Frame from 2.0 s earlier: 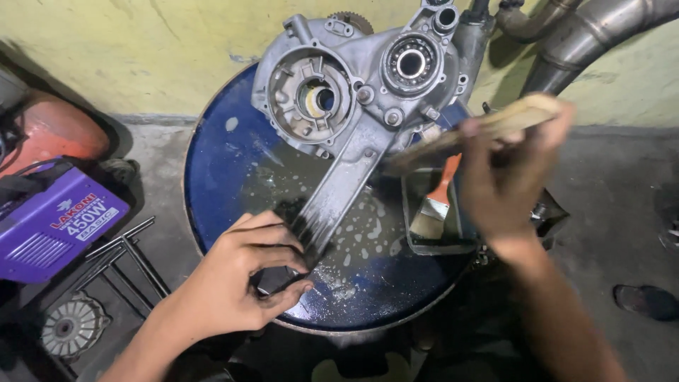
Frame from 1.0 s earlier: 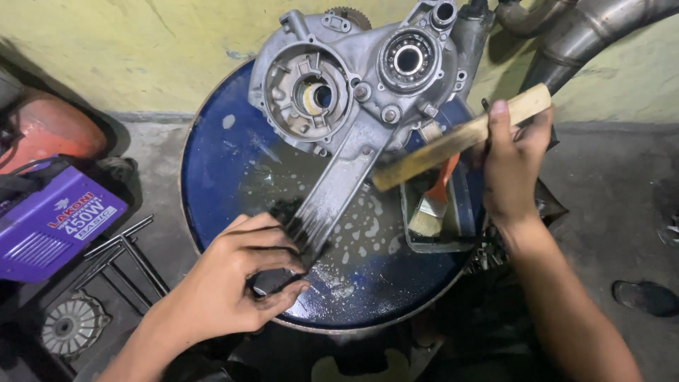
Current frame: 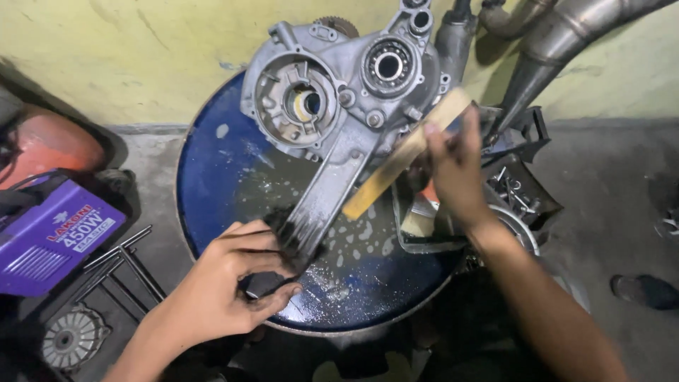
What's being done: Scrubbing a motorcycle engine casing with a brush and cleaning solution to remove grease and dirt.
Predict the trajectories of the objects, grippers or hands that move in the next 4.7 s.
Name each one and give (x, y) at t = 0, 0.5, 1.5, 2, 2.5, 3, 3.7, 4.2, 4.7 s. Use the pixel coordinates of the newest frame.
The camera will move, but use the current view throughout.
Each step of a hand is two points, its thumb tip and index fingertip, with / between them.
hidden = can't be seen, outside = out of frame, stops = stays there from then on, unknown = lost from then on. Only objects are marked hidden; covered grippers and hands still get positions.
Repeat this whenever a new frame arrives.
wooden-handled scrub brush: (407, 154) (404, 161) (461, 133) (435, 155) (434, 158) (405, 191) (383, 247) (397, 260) (367, 204)
left hand: (305, 287)/(294, 282) (307, 285)/(299, 282) (307, 287)/(297, 286) (305, 289)/(294, 286) (303, 290)/(297, 285) (302, 287)/(293, 284) (256, 226)/(283, 234) (277, 258)/(280, 246) (238, 291)/(238, 256)
right hand: (426, 125)/(438, 103) (430, 128)/(436, 121) (505, 108)/(513, 111) (479, 130)/(487, 114) (473, 133)/(481, 127) (426, 178)/(427, 165) (413, 291)/(385, 236) (423, 290)/(394, 253) (404, 247)/(373, 217)

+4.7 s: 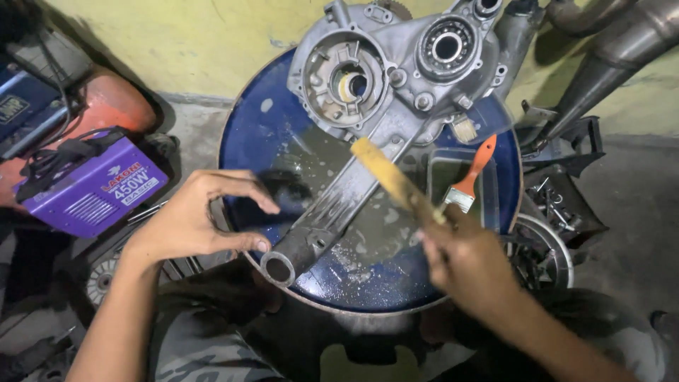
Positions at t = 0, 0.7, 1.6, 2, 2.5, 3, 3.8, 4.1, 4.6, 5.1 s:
wooden-handled scrub brush: (403, 191) (409, 187) (369, 227) (379, 218) (375, 223) (421, 227) (495, 170) (522, 122) (529, 120) (518, 129)
left hand: (273, 250)/(277, 218) (283, 268)/(273, 250) (282, 270)/(229, 243) (281, 272)/(230, 241) (281, 270)/(234, 244) (287, 259)/(302, 211) (312, 265)/(328, 210) (312, 266)/(330, 213) (312, 267)/(325, 227) (311, 268)/(321, 235)
right hand: (434, 239)/(407, 205) (442, 251)/(427, 223) (394, 270)/(375, 242) (405, 258)/(391, 227) (404, 264)/(387, 235) (456, 272)/(438, 229) (533, 209)/(510, 175) (583, 123)/(560, 107) (606, 125)/(557, 104) (566, 128)/(562, 135)

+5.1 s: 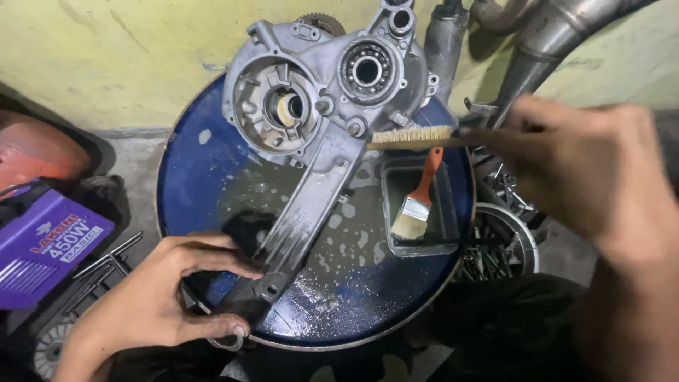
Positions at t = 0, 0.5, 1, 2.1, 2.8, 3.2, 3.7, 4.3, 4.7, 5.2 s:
wooden-handled scrub brush: (451, 139) (433, 155) (451, 151) (450, 149) (447, 146) (423, 235) (372, 224) (473, 171) (451, 144) (425, 147)
right hand: (495, 133)/(493, 140) (484, 172)/(465, 141) (486, 169)/(478, 150) (499, 157)/(474, 152) (494, 156)/(475, 143) (472, 219)/(438, 222) (406, 207)/(390, 199) (514, 161)/(501, 151) (483, 107)/(485, 92) (436, 111)/(460, 87)

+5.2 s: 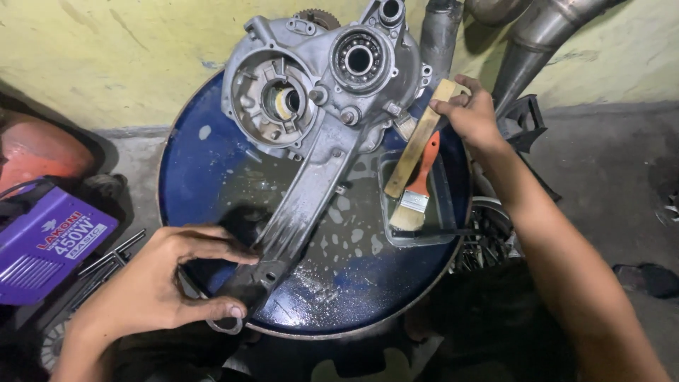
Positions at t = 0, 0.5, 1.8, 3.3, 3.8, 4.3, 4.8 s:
small black brush: (439, 232) (441, 229) (445, 155) (411, 123) (412, 128) (415, 131) (411, 145)
right hand: (432, 102)/(455, 78) (468, 240)/(472, 229) (469, 156)/(463, 149) (422, 119)/(424, 131) (420, 129)/(418, 138) (435, 131)/(434, 140) (425, 154)/(419, 152)

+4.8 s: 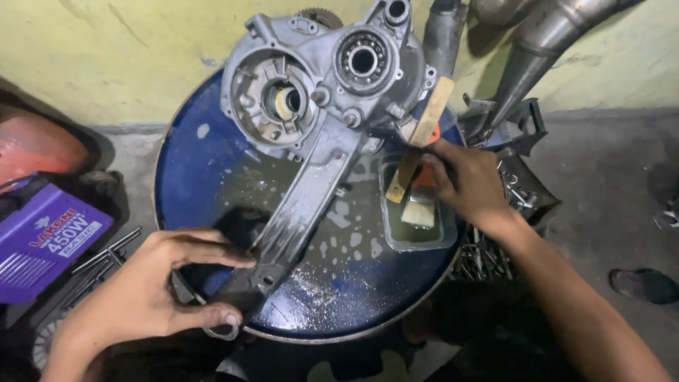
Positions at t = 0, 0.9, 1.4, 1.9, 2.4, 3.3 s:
small black brush: (414, 149) (417, 150) (425, 137) (432, 126) (430, 112) (437, 115)
right hand: (428, 158)/(422, 156) (432, 155)/(423, 163) (436, 136)/(439, 133) (452, 124)/(452, 122) (437, 111)/(431, 130) (445, 112)/(440, 124)

